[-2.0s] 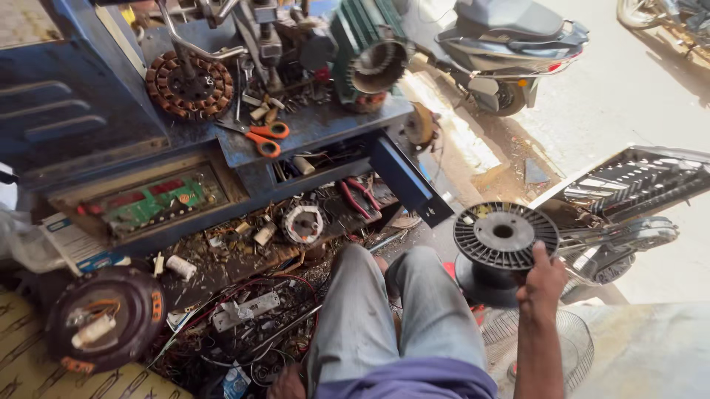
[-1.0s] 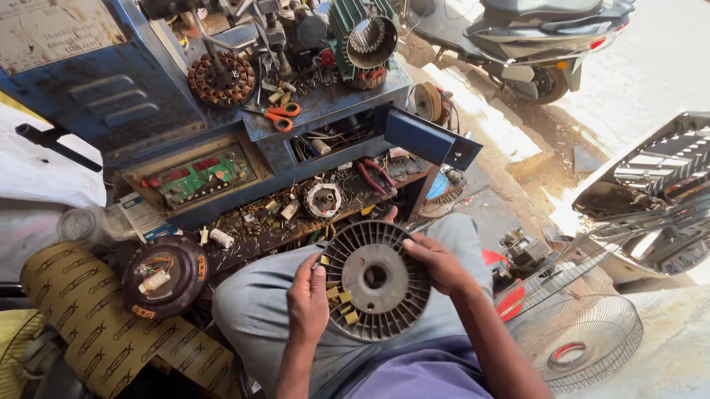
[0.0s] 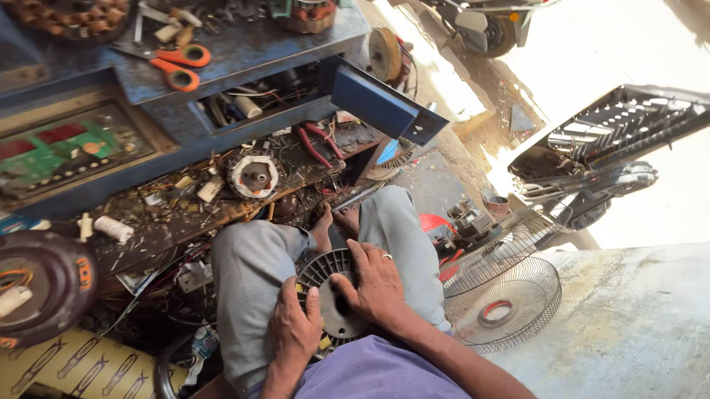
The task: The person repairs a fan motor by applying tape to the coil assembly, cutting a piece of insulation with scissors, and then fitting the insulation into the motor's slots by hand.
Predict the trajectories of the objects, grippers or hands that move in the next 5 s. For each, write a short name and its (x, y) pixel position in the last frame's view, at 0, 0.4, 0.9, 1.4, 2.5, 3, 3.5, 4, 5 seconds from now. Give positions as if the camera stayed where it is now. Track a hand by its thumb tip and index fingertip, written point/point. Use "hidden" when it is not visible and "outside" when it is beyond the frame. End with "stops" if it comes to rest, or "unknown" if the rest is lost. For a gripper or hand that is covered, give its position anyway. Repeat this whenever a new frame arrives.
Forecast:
black plastic spool: (338, 297) (338, 298) (337, 297) (341, 297) (345, 288) (345, 288) (345, 288) (341, 300) (309, 283)
fan motor stator with shaft and white tape: (254, 177) (254, 177) (254, 177) (254, 177) (254, 177) (254, 177) (254, 177) (254, 177) (230, 169)
left hand: (315, 289)/(295, 274) (332, 323)/(314, 298) (308, 333)/(318, 320) (314, 322)/(322, 312) (345, 308)/(345, 293) (344, 312)/(342, 298) (347, 312)/(344, 302) (302, 308)/(296, 301) (260, 188)/(253, 171)
right hand: (334, 278)/(354, 240) (335, 277)/(352, 237) (334, 277)/(352, 238) (336, 277)/(354, 238) (348, 306)/(344, 311) (347, 306)/(344, 312) (349, 307)/(344, 314) (333, 325)/(332, 285) (306, 330)/(303, 282)

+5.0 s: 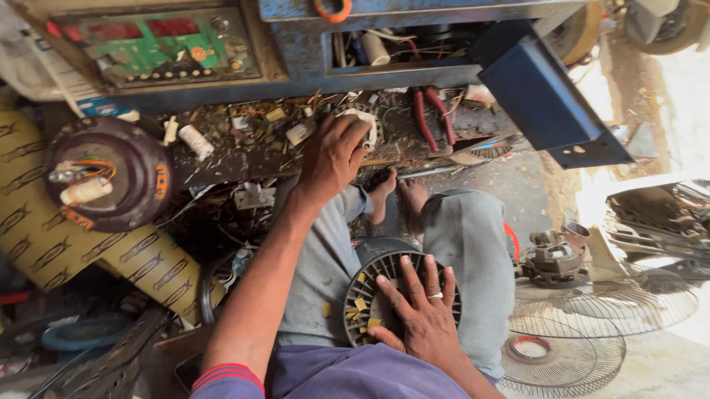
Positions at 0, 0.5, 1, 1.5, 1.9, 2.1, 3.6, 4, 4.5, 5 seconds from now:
black plastic spool: (397, 297) (432, 292) stops
fan motor stator with shaft and white tape: (353, 132) (446, 297) (446, 332) (438, 328) (440, 336) (435, 333) (442, 327) stops
left hand: (363, 149)/(363, 128) (432, 291)/(419, 268) (444, 354)/(443, 333) (420, 307)/(423, 296) (393, 330)/(398, 312) (414, 354)/(420, 329) (412, 345)/(415, 332) (410, 345)/(411, 341) (418, 354)/(419, 339) (418, 348)/(420, 329)
right hand: (369, 331)/(381, 279) (457, 318)/(478, 267) (442, 312)/(445, 299) (435, 308)/(439, 299) (453, 326)/(457, 303) (445, 336)/(445, 314) (416, 356)/(420, 340) (422, 357)/(427, 343) (425, 361)/(429, 347) (426, 363)/(429, 347)

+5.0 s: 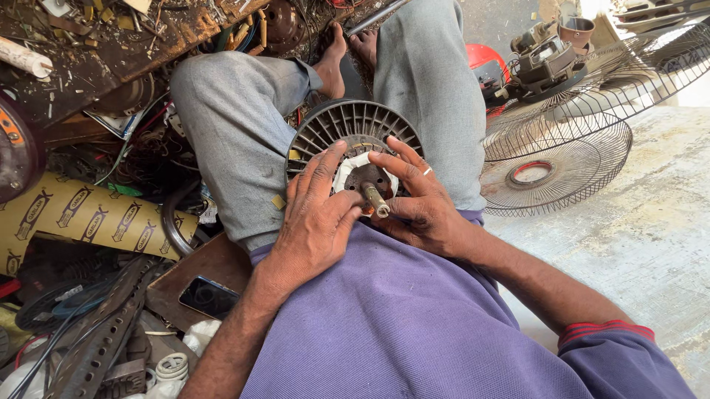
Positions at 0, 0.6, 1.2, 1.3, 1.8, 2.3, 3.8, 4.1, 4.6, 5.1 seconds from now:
left hand: (362, 217)/(358, 197) (362, 212)/(354, 208) (358, 207)/(350, 211) (356, 210)/(349, 212) (357, 204)/(352, 205) (357, 209)/(351, 208) (362, 214)/(353, 205) stops
right hand: (376, 229)/(372, 213) (374, 230)/(373, 214) (375, 230)/(372, 216) (375, 229)/(373, 213) (382, 219)/(374, 203) (382, 216)/(373, 201) (366, 217)/(359, 207) (368, 216)/(363, 205) (363, 213)/(368, 201) (395, 193)/(396, 188)

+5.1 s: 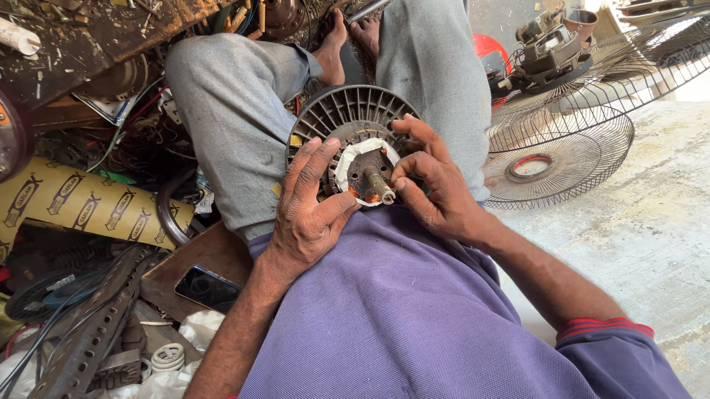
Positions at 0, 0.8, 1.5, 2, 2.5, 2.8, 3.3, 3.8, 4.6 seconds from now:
fan motor stator with shaft and white tape: (366, 172) (367, 188) (359, 164) stops
roll of masking tape: hidden hidden hidden hidden hidden (355, 56) (329, 163) (329, 152) (354, 104)
left hand: (363, 206)/(359, 197) (353, 138)/(363, 135) (358, 180)/(338, 130) outside unknown
right hand: (398, 183)/(400, 179) (417, 203)/(413, 174) (393, 190)/(384, 152) (431, 110)/(435, 85) (447, 106)/(452, 78) (422, 97)/(401, 59) (363, 218)/(352, 192) (351, 195)/(345, 180) (356, 164)/(344, 143)

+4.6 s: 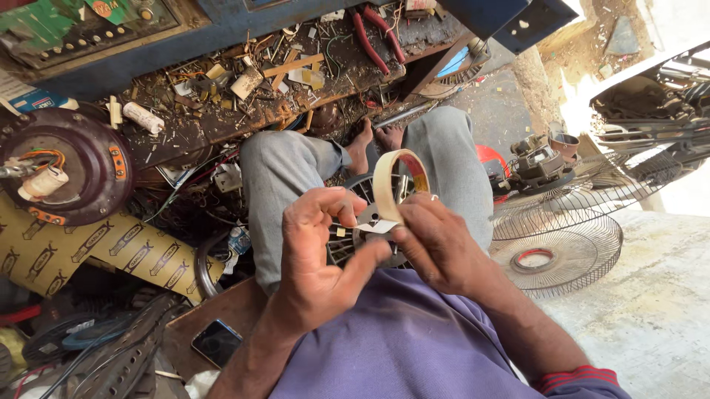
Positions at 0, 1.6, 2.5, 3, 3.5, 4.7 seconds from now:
strip of white tape: (375, 227) (313, 225) (399, 239) (396, 250) (391, 249) (402, 243)
left hand: (375, 247)/(338, 203) (300, 221)/(232, 181) (368, 231)/(340, 197) (369, 243)/(345, 218) (369, 251)/(358, 242) (388, 233)/(384, 230)

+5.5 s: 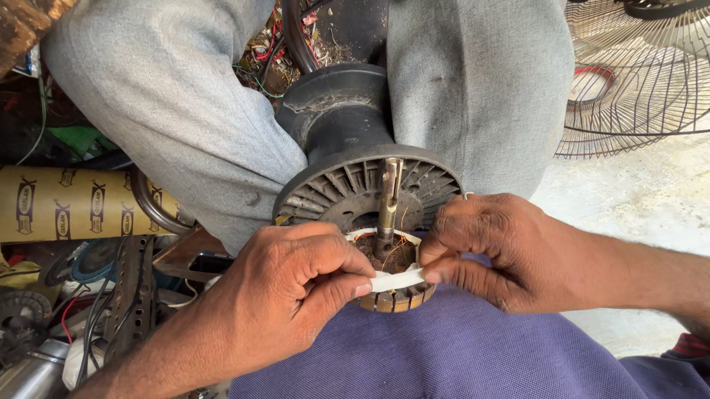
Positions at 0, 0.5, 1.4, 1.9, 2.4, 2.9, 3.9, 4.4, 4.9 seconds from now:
fan motor stator with shaft and white tape: (385, 273) (387, 272) (384, 277) (386, 285) (388, 314) (387, 334) (376, 338) (380, 325) (378, 326)
strip of white tape: (396, 280) (400, 284) (389, 286) (399, 287) (395, 304) (390, 319) (381, 342) (393, 327) (395, 323)
left hand: (367, 286)/(362, 276) (371, 292)/(364, 285) (353, 284)/(353, 267) (374, 340)/(375, 294) (380, 331)/(377, 308) (399, 333)/(393, 332) (374, 336)/(367, 334) (378, 317)/(355, 308) (387, 308)/(369, 300)
right hand: (436, 283)/(426, 270) (438, 294)/(430, 287) (435, 280)/(418, 265) (435, 327)/(421, 284) (419, 323)/(413, 289) (414, 310)/(419, 292) (420, 344)/(404, 341) (421, 340)/(408, 337) (420, 328)/(407, 339)

